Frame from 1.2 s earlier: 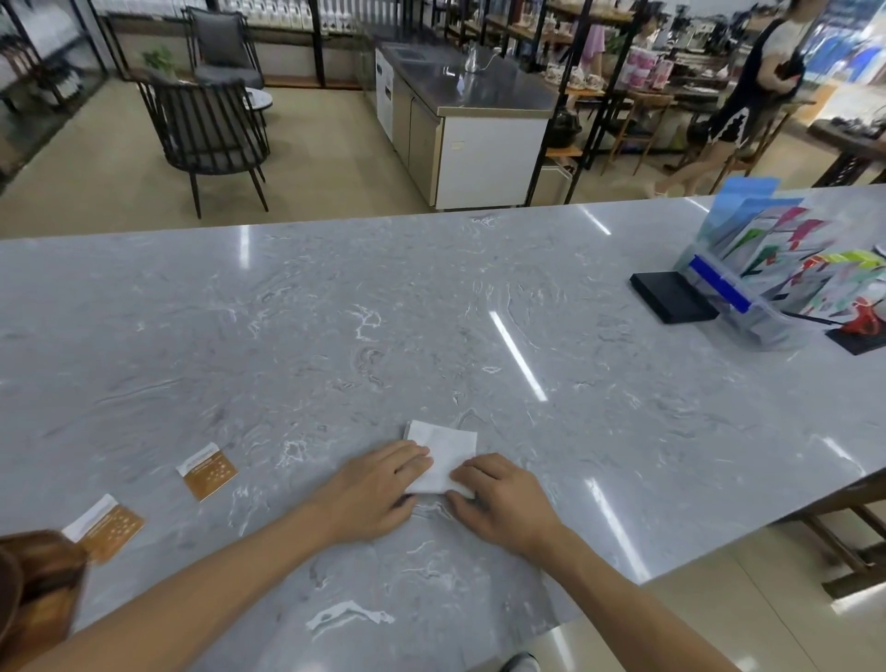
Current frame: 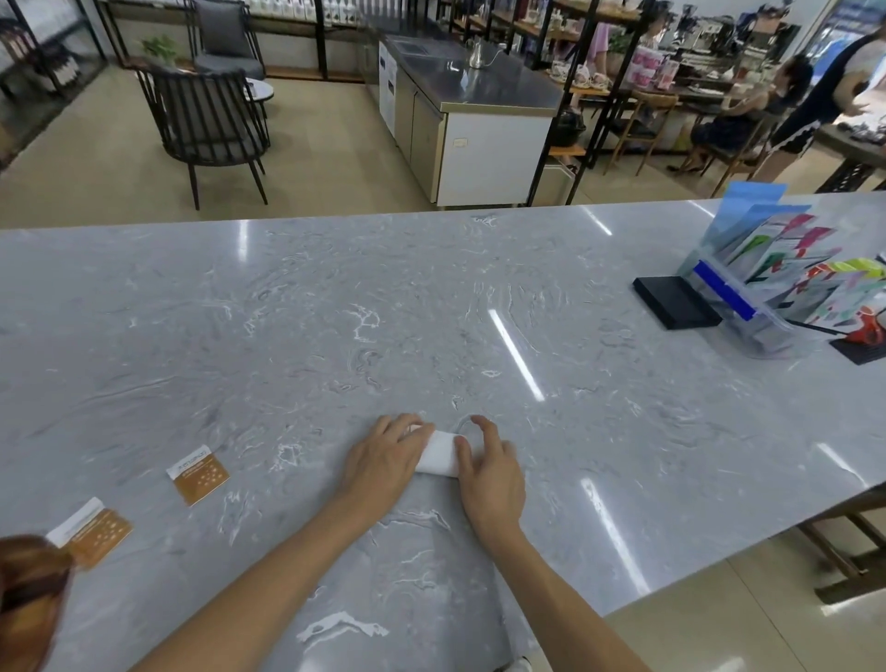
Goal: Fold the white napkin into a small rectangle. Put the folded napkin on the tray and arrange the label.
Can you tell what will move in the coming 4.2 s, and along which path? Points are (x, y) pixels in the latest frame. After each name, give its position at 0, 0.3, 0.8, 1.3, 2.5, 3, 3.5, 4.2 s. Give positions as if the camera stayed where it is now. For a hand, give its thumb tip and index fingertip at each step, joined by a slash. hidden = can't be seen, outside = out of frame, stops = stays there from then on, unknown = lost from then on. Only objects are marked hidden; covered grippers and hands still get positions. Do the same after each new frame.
white paper napkin: (438, 453) (433, 452) (441, 451) (412, 449) outside outside outside outside
left hand: (415, 452)/(429, 432) (415, 451)/(411, 413) (419, 447)/(411, 409) (390, 460)/(379, 424) outside outside outside outside
right hand: (464, 436)/(474, 417) (458, 441)/(466, 421) (462, 456)/(464, 483) (426, 451)/(429, 452) outside outside outside outside

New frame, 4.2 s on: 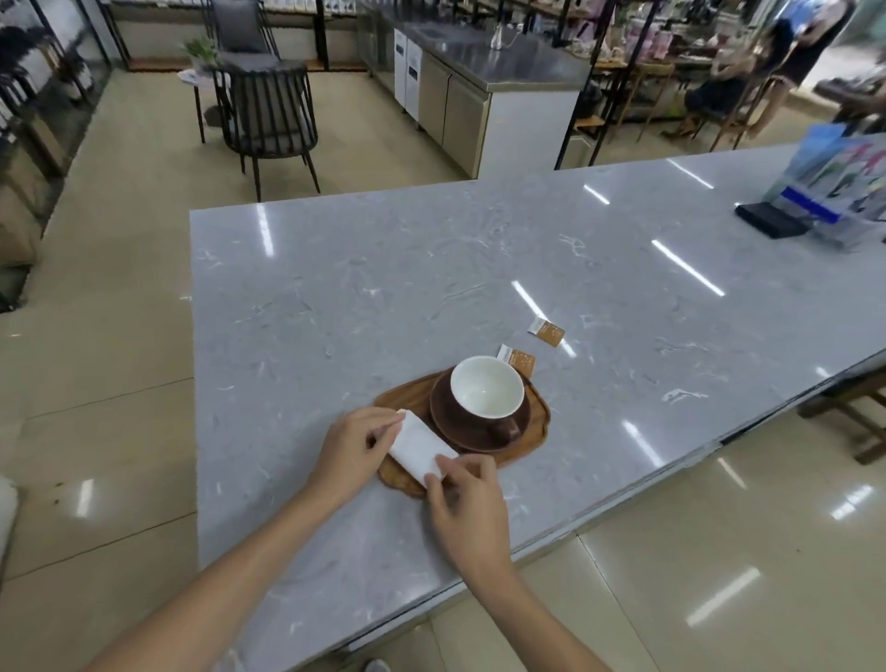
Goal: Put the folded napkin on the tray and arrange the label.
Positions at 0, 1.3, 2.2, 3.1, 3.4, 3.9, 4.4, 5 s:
orange and white label packet: (518, 360) (518, 360) (530, 347) (539, 312) (545, 324) (571, 327) (575, 365) (551, 392)
orange and white label packet: (547, 331) (547, 331) (547, 331) (548, 333) (551, 331) (593, 314) (580, 363) (553, 391)
left hand: (394, 429)/(403, 418) (417, 364)/(427, 349) (507, 321)/(505, 323) (530, 313)/(531, 309) (534, 324)/(538, 321) (563, 330)/(557, 320) (568, 387)/(557, 382) (565, 432)/(552, 409)
right hand: (433, 476)/(438, 456) (547, 372)/(536, 371) (532, 341)/(530, 347) (550, 329)/(545, 319) (549, 333)/(546, 324) (590, 311)/(581, 309) (573, 362)/(564, 351) (537, 377)/(532, 378)

